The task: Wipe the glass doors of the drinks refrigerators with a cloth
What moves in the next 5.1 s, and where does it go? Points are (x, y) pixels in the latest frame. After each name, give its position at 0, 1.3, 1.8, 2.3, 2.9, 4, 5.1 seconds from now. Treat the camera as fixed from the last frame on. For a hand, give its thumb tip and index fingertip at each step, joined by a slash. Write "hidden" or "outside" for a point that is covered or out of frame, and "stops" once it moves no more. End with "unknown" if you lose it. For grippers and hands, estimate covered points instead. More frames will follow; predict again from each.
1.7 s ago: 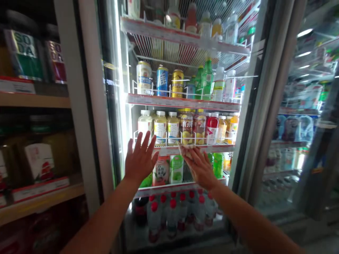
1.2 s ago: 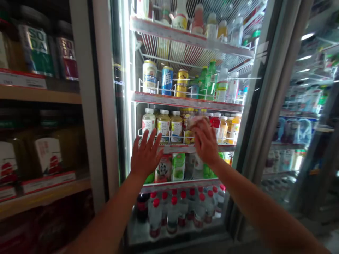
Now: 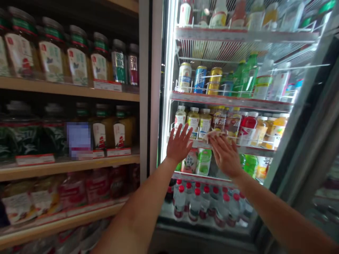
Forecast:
crumpled patterned white cloth: (215, 138) (225, 137) (242, 129) (209, 134) (205, 138) (213, 151) (208, 143)
right hand: (215, 146)/(211, 135) (225, 144)/(224, 132) (236, 143)/(238, 130) (208, 147)/(210, 133) (239, 152)/(247, 139) (242, 155)/(250, 143) (242, 155)/(249, 144)

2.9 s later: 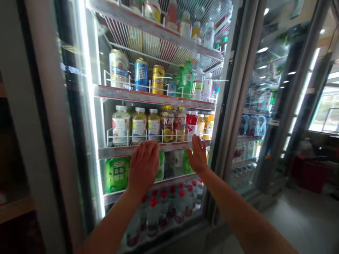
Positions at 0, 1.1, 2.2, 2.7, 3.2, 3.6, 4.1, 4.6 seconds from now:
crumpled patterned white cloth: (150, 146) (161, 158) (154, 150) (162, 157) (159, 154) (156, 154) (134, 149) (129, 154)
left hand: (158, 160)/(159, 146) (158, 166)/(164, 154) (153, 160)/(157, 147) (153, 165)/(160, 153) (154, 164)/(161, 153) (153, 163)/(159, 152) (135, 161)/(139, 149) (132, 166)/(134, 153)

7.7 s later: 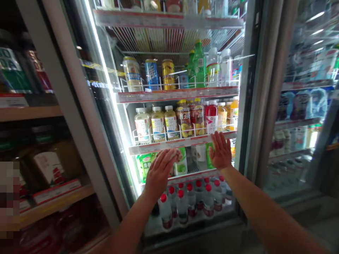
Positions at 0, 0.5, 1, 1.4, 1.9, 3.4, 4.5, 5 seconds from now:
crumpled patterned white cloth: (175, 155) (162, 149) (161, 144) (162, 138) (184, 148) (187, 162) (214, 152) (217, 153)
left hand: (165, 162)/(174, 152) (159, 159)/(164, 149) (161, 156)/(167, 144) (165, 151)/(167, 137) (173, 153)/(184, 142) (170, 160)/(167, 147) stops
right hand: (209, 147)/(212, 135) (210, 147)/(212, 134) (209, 147)/(212, 135) (209, 147)/(212, 134) (209, 147)/(212, 134) (190, 163)/(185, 155) (214, 154)/(213, 144) unknown

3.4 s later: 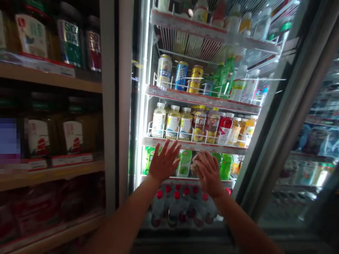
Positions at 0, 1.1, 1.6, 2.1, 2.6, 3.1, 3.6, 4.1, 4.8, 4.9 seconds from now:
crumpled patterned white cloth: (197, 164) (224, 162) (227, 164) (229, 166) (221, 159) (207, 151) (215, 143) (192, 135) (193, 135) (195, 131)
right hand: (199, 166)/(196, 157) (224, 164)/(226, 154) unknown

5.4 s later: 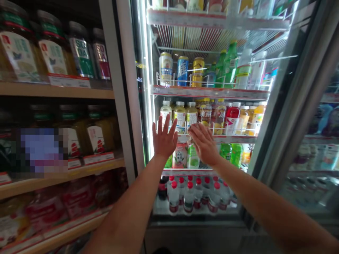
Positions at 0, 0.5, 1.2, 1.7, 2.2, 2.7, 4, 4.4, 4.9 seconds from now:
crumpled patterned white cloth: (192, 134) (189, 141) (195, 126) (189, 134) (190, 134) (203, 120) (204, 127) (197, 125) (188, 134)
right hand: (196, 139)/(188, 128) (193, 145)/(184, 136) (195, 135)/(189, 123) (193, 139)/(184, 128) (195, 138)/(186, 128) (203, 132)/(196, 120) (203, 137)/(198, 126) (196, 134)/(190, 122) (191, 139)/(183, 129)

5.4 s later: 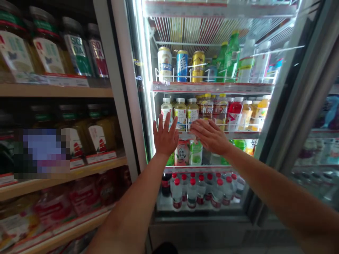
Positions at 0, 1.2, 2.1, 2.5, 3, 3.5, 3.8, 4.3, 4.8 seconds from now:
crumpled patterned white cloth: (197, 128) (190, 131) (186, 128) (202, 116) (184, 140) (195, 120) (188, 142) (192, 130) (209, 117)
right hand: (199, 135)/(190, 125) (192, 138)/(184, 130) (189, 136)/(181, 128) (202, 124)/(196, 111) (189, 148)/(179, 144) (197, 130)/(190, 119) (195, 150)/(185, 146) (196, 136)/(187, 127) (207, 126)/(202, 113)

